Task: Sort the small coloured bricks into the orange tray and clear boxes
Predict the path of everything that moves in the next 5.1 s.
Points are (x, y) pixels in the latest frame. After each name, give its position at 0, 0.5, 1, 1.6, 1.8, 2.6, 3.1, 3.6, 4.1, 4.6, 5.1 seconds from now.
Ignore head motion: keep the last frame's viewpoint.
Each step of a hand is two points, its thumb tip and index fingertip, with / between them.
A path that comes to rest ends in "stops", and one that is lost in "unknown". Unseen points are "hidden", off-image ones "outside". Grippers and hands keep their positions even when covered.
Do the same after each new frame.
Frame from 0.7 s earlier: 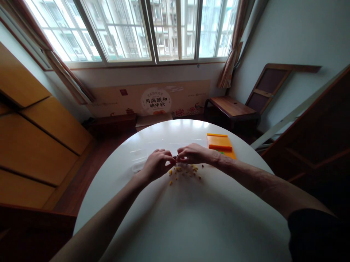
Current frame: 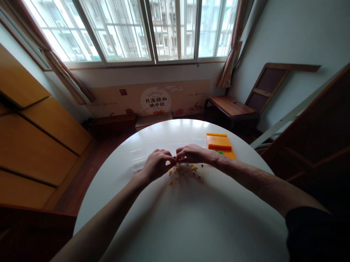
small yellow brick: (170, 172) (170, 172) (170, 172) (170, 172) (170, 172) (170, 172) (170, 172) (170, 172) (170, 172) (172, 171) (154, 162)
left hand: (176, 163)/(176, 165) (176, 163)/(176, 165) (176, 163)/(175, 165) (172, 160)/(172, 163) (167, 159)/(167, 159) (156, 164)/(159, 162) (144, 171)/(143, 166) (147, 168)/(146, 164) (168, 174)/(168, 173) (169, 172)/(170, 172) (151, 164)/(153, 163)
right hand: (178, 163)/(177, 164) (179, 164)/(177, 165) (179, 163)/(178, 165) (188, 170)/(186, 172) (193, 169)/(193, 171) (199, 172)/(197, 172) (201, 172)/(198, 170) (203, 175)/(203, 174) (198, 175)/(198, 177) (195, 175)/(194, 176) (195, 172)/(195, 175)

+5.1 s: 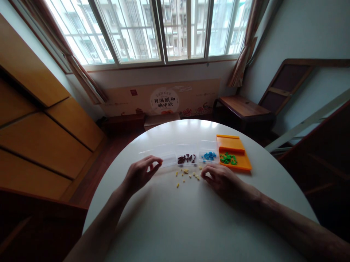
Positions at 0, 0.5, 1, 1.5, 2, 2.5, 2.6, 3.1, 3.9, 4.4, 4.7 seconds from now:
small yellow brick: (162, 162) (161, 161) (162, 161) (158, 162) (154, 164) (149, 165) (149, 165) hidden hidden hidden hidden
small yellow brick: (178, 186) (178, 186) (178, 186) (178, 186) (178, 186) (180, 184) (178, 182) (151, 162) hidden hidden hidden
small yellow brick: hidden hidden hidden hidden hidden hidden hidden hidden hidden (187, 174) (194, 181)
left hand: (159, 164)/(161, 164) (160, 161)/(159, 162) (161, 163)/(162, 163) (150, 161)/(152, 161) (159, 168)/(158, 170) (178, 184)/(180, 188) (175, 180)/(176, 185) (149, 163)/(149, 164) (177, 173)/(179, 176) (185, 175)/(185, 176) (194, 184)/(193, 184)
right hand: (206, 176)/(205, 179) (205, 175)/(203, 177) (205, 177)/(204, 178) (204, 177)/(203, 177) (205, 178)/(204, 179) (205, 180)/(202, 180) (205, 180)/(203, 180) (205, 180)/(203, 179) (203, 184)/(198, 182) (201, 182)/(198, 180) (199, 184)/(199, 181)

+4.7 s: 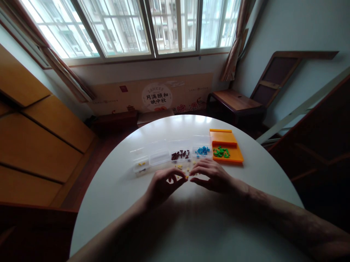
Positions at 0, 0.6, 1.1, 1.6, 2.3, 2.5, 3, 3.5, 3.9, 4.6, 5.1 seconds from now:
small yellow brick: (186, 178) (189, 179) (189, 177) (152, 159) (141, 164) hidden hidden hidden hidden hidden hidden
small yellow brick: hidden hidden hidden hidden hidden hidden (176, 171) (170, 169) (147, 160) hidden hidden
left hand: (186, 180)/(185, 180) (187, 182)/(188, 182) (187, 181)/(188, 179) (150, 160)/(149, 160) (139, 164)/(138, 166) (146, 163)/(145, 165) (164, 174)/(165, 177) (167, 172)/(169, 172) (145, 160)/(146, 161) (164, 174)/(164, 171) (169, 175)/(173, 173)
right hand: (191, 181)/(191, 178) (192, 181)/(191, 180) (193, 179)/(190, 180) (193, 182)/(186, 177) (192, 186)/(181, 176) (190, 183)/(183, 177) (177, 175)/(179, 178) (171, 170)/(170, 172) (177, 173)/(176, 171) (174, 171)/(174, 172) (173, 173)/(174, 173)

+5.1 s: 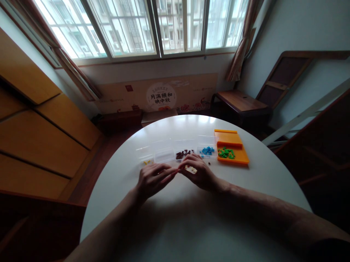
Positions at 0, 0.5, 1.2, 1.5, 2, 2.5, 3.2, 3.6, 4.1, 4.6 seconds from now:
small yellow brick: (179, 170) (165, 163) (145, 163) (144, 162) (143, 163) hidden hidden hidden hidden hidden
small yellow brick: hidden hidden hidden hidden hidden (175, 173) (174, 174) (174, 173) (146, 161) (143, 164)
left hand: (174, 173)/(178, 172) (164, 164)/(165, 166) (143, 164)/(144, 165) (142, 163)/(142, 164) (142, 163)/(141, 165) (153, 166)/(153, 168) (171, 176)/(172, 177) (171, 175)/(172, 176) (144, 163)/(144, 164) (141, 166)/(141, 167)
right hand: (178, 171)/(179, 171) (184, 165)/(182, 164) (178, 171)/(176, 172) (178, 171)/(177, 173) (179, 170)/(178, 174) (178, 173)/(177, 175) (174, 175)/(177, 170) (175, 174)/(176, 171) (185, 168)/(181, 168) (182, 169)/(181, 171)

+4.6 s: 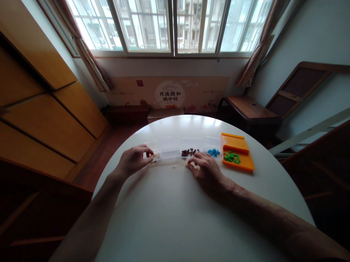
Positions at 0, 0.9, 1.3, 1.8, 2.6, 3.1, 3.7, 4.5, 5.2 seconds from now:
small yellow brick: hidden (187, 165) (187, 165) (186, 164) (182, 163) (156, 152) (184, 165) (158, 152) (158, 153)
left hand: (152, 156)/(151, 157) (175, 168)/(174, 168) (176, 168)/(177, 167) (182, 165)/(187, 164) (180, 164)/(182, 165) (155, 154)/(154, 154) (185, 167)/(186, 169) (157, 152)/(157, 153) (157, 154)/(157, 155)
right hand: (190, 165)/(189, 166) (192, 165)/(191, 166) (197, 167)/(193, 165) (191, 166)/(191, 167) (190, 167)/(190, 168) (190, 161)/(189, 163) (188, 166)/(187, 167) (193, 164)/(193, 164) (192, 162)/(192, 164)

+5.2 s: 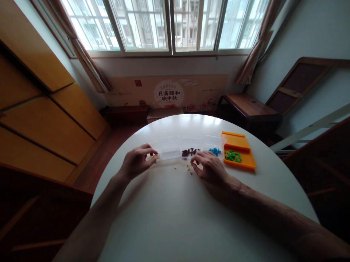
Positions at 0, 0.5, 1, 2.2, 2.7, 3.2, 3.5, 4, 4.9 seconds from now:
tiny pale yellow brick: (175, 168) (178, 166) (178, 156) hidden hidden hidden hidden hidden hidden
small yellow brick: hidden hidden hidden hidden (199, 173) (198, 175) (190, 165) (157, 153) hidden
left hand: (157, 155)/(157, 156) (177, 168)/(177, 168) (177, 157)/(177, 159) (182, 165)/(182, 166) (196, 174)/(195, 173) (197, 176)/(197, 177) (187, 165)/(188, 166) (156, 153)/(155, 155) (199, 177)/(197, 177)
right hand: (193, 163)/(193, 165) (205, 168)/(207, 171) (208, 170)/(208, 170) (212, 164)/(212, 167) (203, 173)/(202, 174) (201, 176)/(202, 175) (205, 173)/(204, 172) (206, 173)/(208, 171) (201, 175)/(199, 176)

